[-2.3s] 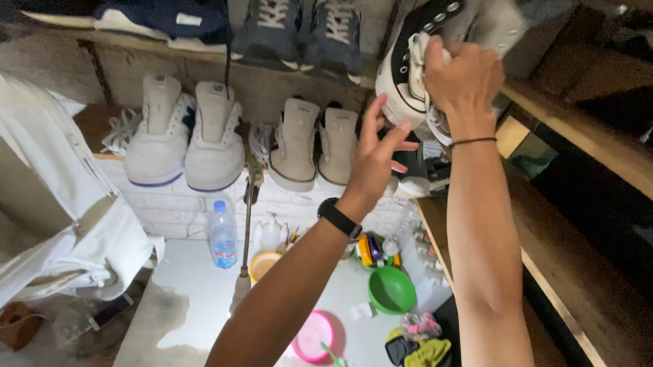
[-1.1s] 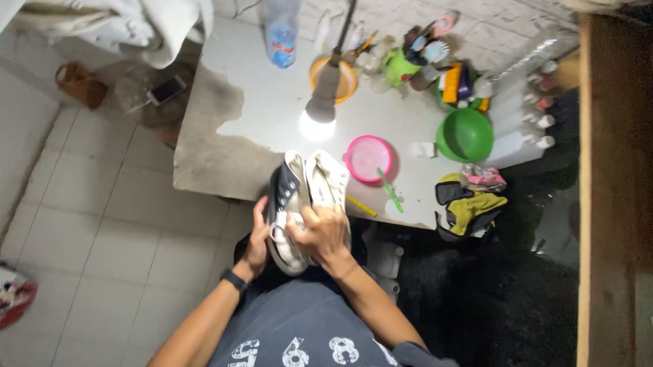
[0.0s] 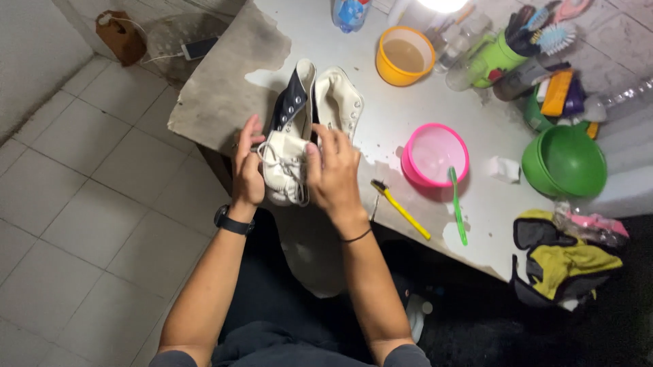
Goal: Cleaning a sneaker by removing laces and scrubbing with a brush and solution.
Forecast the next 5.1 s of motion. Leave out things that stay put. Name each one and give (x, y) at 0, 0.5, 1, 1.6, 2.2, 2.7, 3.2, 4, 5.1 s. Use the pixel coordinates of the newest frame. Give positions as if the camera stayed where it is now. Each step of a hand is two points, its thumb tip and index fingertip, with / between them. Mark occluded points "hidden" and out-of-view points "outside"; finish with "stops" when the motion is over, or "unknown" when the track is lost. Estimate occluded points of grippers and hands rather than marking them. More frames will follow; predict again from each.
black high-top sneaker: (289, 127) (285, 129) (286, 142) stops
black high-top sneaker: (335, 127) (326, 133) (328, 151) stops
white shoelaces: (285, 171) (301, 181) (361, 237) (326, 244) (300, 243) (302, 248) (310, 249) (359, 272) (357, 262)
left hand: (259, 157)/(254, 116) (297, 177)/(291, 173) (359, 248)/(363, 237) (312, 226)/(317, 226) (255, 218)/(255, 221) (295, 221)/(308, 231) (241, 204)/(281, 212) (232, 211)/(226, 209) (335, 244)/(346, 234)
right hand: (311, 144)/(312, 128) (300, 185)/(309, 179) (378, 244)/(366, 246) (443, 289)/(421, 292) (502, 320)/(481, 331) (393, 295)/(403, 300) (367, 273)/(366, 281) (542, 347)/(518, 336) (391, 260)/(373, 264)

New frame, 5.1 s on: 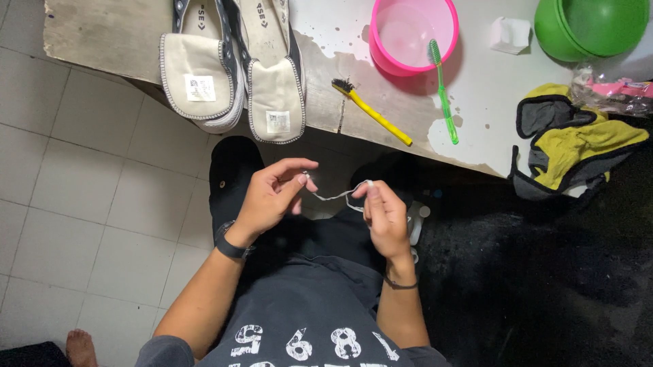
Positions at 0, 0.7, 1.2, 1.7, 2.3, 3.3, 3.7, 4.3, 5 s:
white shoelaces: (335, 196) (337, 183) (347, 208) (368, 206) (353, 189) (331, 197) (333, 195) (328, 195) (339, 190)
left hand: (305, 178)/(316, 164) (282, 188)/(308, 160) (325, 206)/(330, 208) (306, 184)/(311, 186) (335, 199)/(342, 185) (306, 186)/(322, 183) (338, 186)/(345, 192) (325, 179)/(335, 187) (336, 196)/(339, 203)
right hand: (376, 187)/(355, 194) (386, 182)/(381, 173) (362, 207)/(371, 219) (406, 212)/(404, 215) (377, 182)/(365, 190) (350, 202)/(349, 203) (325, 204)/(326, 205) (319, 203)/(320, 203) (348, 191)/(336, 199)

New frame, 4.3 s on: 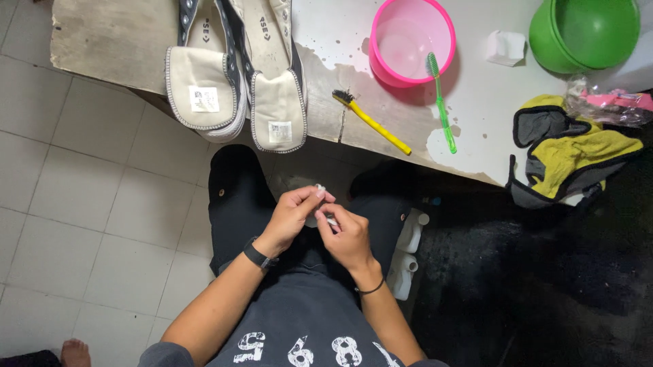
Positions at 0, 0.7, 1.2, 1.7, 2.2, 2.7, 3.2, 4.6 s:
white shoelaces: (325, 206) (337, 201) (324, 208) (317, 211) (333, 205) (335, 207) (333, 209) (367, 191)
left hand: (323, 190)/(333, 198) (333, 207)/(336, 213) (273, 165)/(287, 170) (255, 169)/(268, 170) (334, 208)/(339, 201) (334, 212)/(342, 208) (330, 213)/(336, 216) (315, 170)/(306, 202)
right hand: (317, 213)/(318, 214) (345, 202)/(334, 210) (343, 221)/(341, 229) (356, 221)/(350, 225) (335, 208)/(329, 218) (341, 202)/(329, 227) (337, 203)/(336, 199) (424, 209)/(428, 214)

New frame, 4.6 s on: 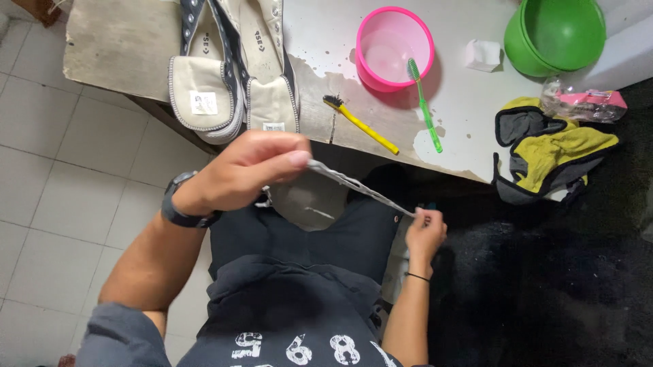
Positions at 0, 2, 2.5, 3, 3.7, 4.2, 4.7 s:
white shoelaces: (359, 187) hidden (456, 126) (339, 90) (428, 177) (429, 114) (455, 97)
right hand: (418, 209)/(422, 214) (448, 146)/(522, 58) (418, 126)/(414, 104) (449, 161)/(435, 171) (463, 105)/(466, 131) (468, 77)/(461, 121) (508, 86)/(489, 85)

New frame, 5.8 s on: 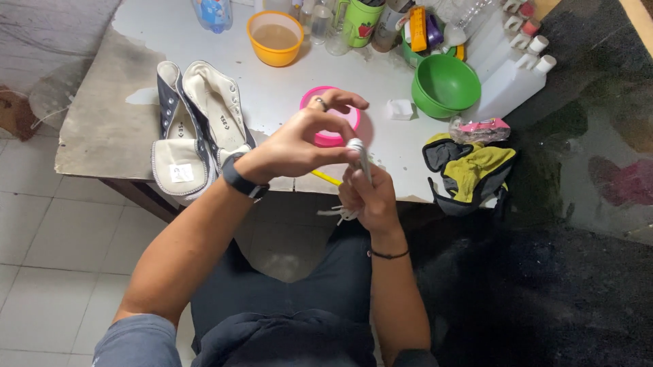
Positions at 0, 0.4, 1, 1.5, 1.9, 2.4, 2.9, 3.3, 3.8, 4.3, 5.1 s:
white shoelaces: (361, 165) (348, 157) (407, 106) outside hidden hidden hidden hidden hidden hidden hidden
left hand: (359, 158)/(354, 155) (344, 136)/(347, 142) (424, 84)/(429, 91) outside unknown
right hand: (355, 168)/(351, 189) (358, 167)/(343, 184) (376, 135)/(417, 87) outside outside unknown

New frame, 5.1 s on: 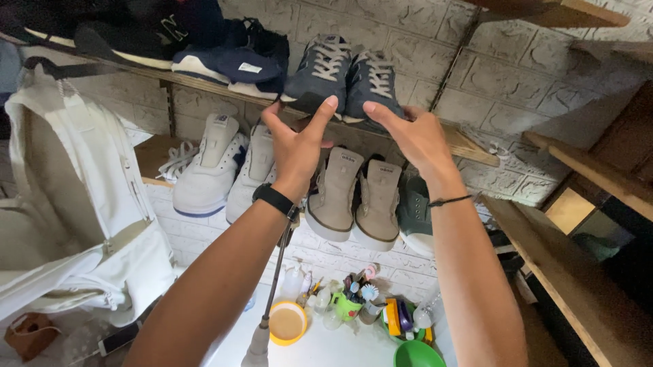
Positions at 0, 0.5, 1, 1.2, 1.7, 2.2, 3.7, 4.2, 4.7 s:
left hand: (334, 97)/(282, 101) (297, 221)/(290, 201) outside outside outside outside outside outside outside
right hand: (368, 102)/(400, 112) (378, 213)/(397, 182) outside outside outside outside outside outside outside

